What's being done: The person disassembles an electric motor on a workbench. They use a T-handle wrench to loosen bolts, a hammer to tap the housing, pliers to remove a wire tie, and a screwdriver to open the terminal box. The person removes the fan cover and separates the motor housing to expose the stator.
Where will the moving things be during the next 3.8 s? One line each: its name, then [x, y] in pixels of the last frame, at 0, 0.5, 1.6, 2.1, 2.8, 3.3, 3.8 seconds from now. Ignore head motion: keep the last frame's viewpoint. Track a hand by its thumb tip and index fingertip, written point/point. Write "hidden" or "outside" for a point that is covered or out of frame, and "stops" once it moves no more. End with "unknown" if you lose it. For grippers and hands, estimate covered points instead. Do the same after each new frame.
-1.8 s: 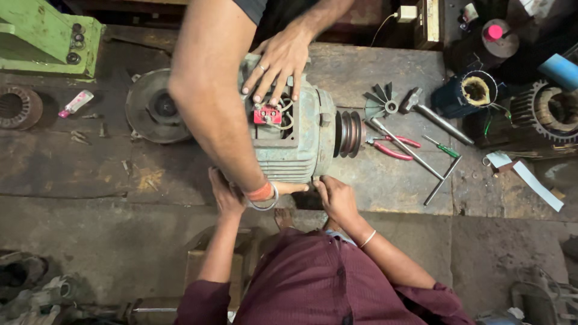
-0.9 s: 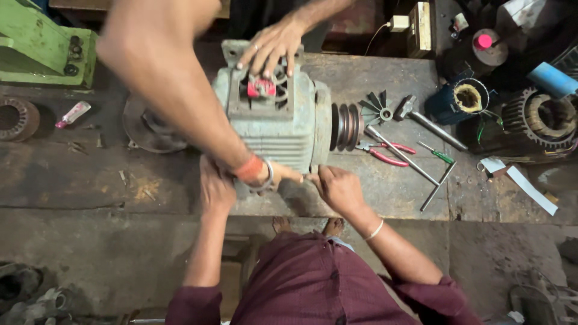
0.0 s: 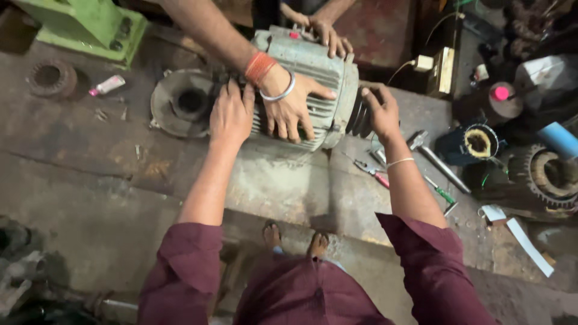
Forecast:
grey finned electric motor housing: [296, 92] [297, 77] [305, 87] [309, 131] [334, 195] stops
steel T-handle socket wrench: [428, 182] [428, 182] [428, 182] [419, 213] outside outside outside
left hand: [250, 86]/[234, 78] [243, 51]/[235, 48] [261, 36]/[260, 39] [253, 75]/[247, 65] [342, 240]/[338, 227] [337, 213]/[336, 211] [340, 208]/[338, 205]
right hand: [365, 92]/[363, 87] [368, 78]/[362, 75] [374, 122]/[365, 129] [410, 197]/[419, 192] [408, 271]/[393, 259] [370, 240]/[354, 241] [372, 239]/[358, 239]

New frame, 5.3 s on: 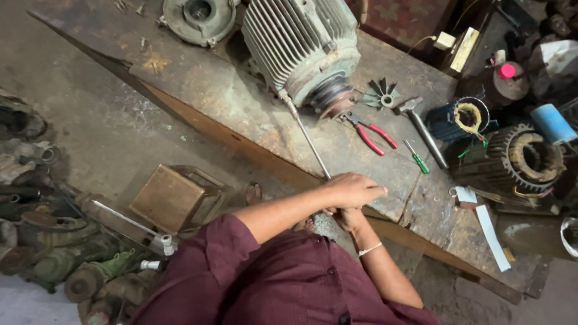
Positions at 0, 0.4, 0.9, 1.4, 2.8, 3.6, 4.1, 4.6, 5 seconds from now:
steel T-handle socket wrench: [315, 152] [315, 156] [317, 155] [313, 158] [318, 168] [322, 164] [318, 164] [324, 168] [320, 166]
left hand: [387, 190]/[377, 195] [379, 206]/[364, 210] [324, 231]/[323, 229] [323, 174]/[322, 172] [327, 154]/[331, 164] [325, 150]/[330, 161] [326, 153]/[329, 162] [323, 144]/[328, 155] [322, 144]/[325, 154]
right hand: [338, 197]/[330, 199] [338, 195]/[329, 193] [347, 203]/[344, 176] [341, 193]/[336, 170] [355, 204]/[359, 192] [341, 197]/[331, 183] [330, 193]/[330, 192] [351, 218]/[366, 193] [336, 209]/[337, 187]

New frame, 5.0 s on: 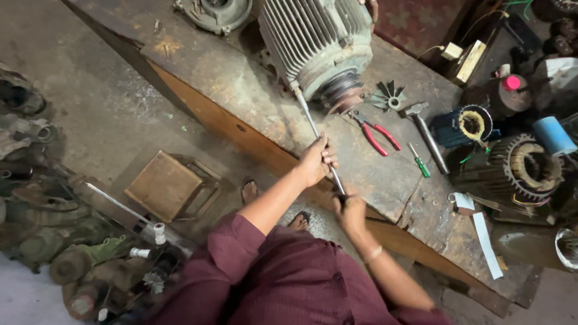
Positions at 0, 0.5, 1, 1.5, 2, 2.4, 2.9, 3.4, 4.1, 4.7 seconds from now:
right hand: [337, 198]/[338, 176] [344, 195]/[359, 182] [338, 203]/[361, 188] [334, 202]/[341, 195] [357, 198]/[339, 199] [352, 214]/[354, 197] [332, 220]/[328, 207] [331, 225]/[332, 203] [336, 221]/[333, 204] [347, 202]/[344, 190]

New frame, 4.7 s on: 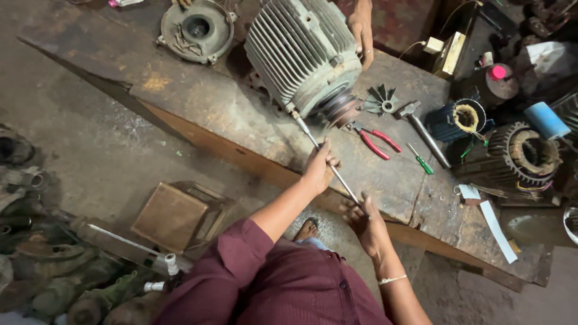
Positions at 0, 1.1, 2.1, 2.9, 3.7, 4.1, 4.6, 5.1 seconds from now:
grey finned electric motor housing: [302, 56] [302, 56] [302, 56] [302, 56] [304, 59] [294, 73] [295, 86] [286, 67]
steel T-handle socket wrench: [333, 168] [395, 189] [413, 164] [354, 155] stops
steel-handled hammer: [424, 134] [424, 134] [424, 134] [424, 134] [424, 134] [424, 134] [415, 132] [407, 130]
left hand: [328, 139]/[327, 148] [224, 105]/[228, 111] [258, 133]/[259, 129] [272, 102]/[269, 95] [251, 44]/[251, 55] [237, 95]/[233, 100] [281, 131]/[274, 133] [238, 172]/[231, 167]
right hand: [360, 207]/[354, 195] [427, 217]/[428, 215] [447, 205]/[457, 204] [423, 157]/[425, 147] [347, 115]/[360, 109] [359, 89]/[356, 83] [349, 55]/[348, 41] [412, 153]/[416, 138]

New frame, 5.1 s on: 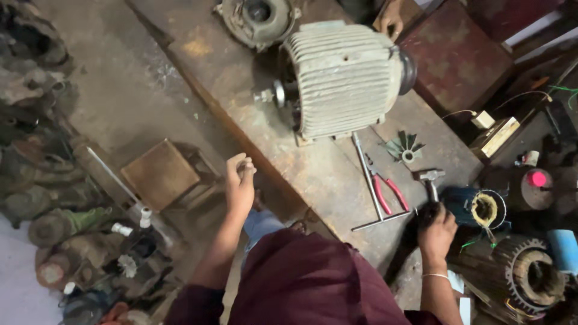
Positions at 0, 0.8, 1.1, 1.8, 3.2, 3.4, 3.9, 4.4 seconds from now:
grey finned electric motor housing: [343, 81] [322, 101] [333, 95] [336, 95] [333, 91] [332, 89] [327, 89] [335, 100]
steel-handled hammer: [434, 197] [422, 194] [400, 154] [415, 88] [405, 105] [406, 94] [409, 216] [409, 221]
left hand: [250, 166]/[246, 157] [284, 106]/[278, 86] [296, 88]/[298, 60] [289, 96]/[297, 59] [285, 90]/[292, 60] [284, 91]/[292, 62] [283, 83]/[289, 57] [274, 109]/[273, 88]
right hand: [428, 216]/[439, 205] [415, 217]/[416, 216] [395, 178]/[414, 158] [415, 133]/[424, 105] [407, 134]/[414, 107] [404, 134]/[416, 109] [402, 236]/[416, 224] [366, 211]/[371, 196]

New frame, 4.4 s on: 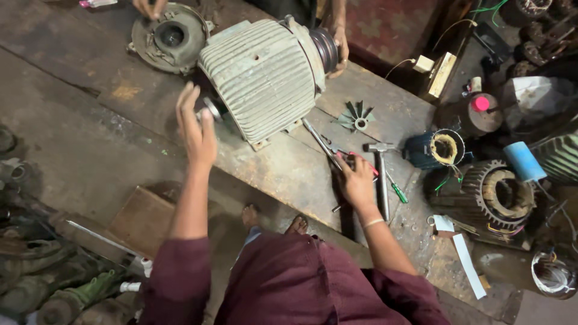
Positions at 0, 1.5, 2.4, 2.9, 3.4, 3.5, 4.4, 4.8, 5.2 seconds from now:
grey finned electric motor housing: [260, 79] [252, 79] [257, 71] [258, 71] [258, 70] [258, 69] [243, 84] [247, 93] [246, 88]
left hand: [205, 111]/[197, 91] [194, 43]/[202, 44] [192, 39]/[204, 38] [192, 38]/[204, 36] [193, 36]/[205, 36] [193, 36]/[205, 36] [182, 74]/[190, 71] [185, 119]/[190, 118] [209, 141]/[200, 134]
right hand: [340, 172]/[339, 156] [320, 184]/[327, 174] [306, 195]/[315, 183] [323, 231]/[332, 222] [325, 231]/[334, 221] [325, 230]/[334, 220] [257, 111]/[277, 91] [275, 113]/[279, 94] [325, 86]/[323, 66]

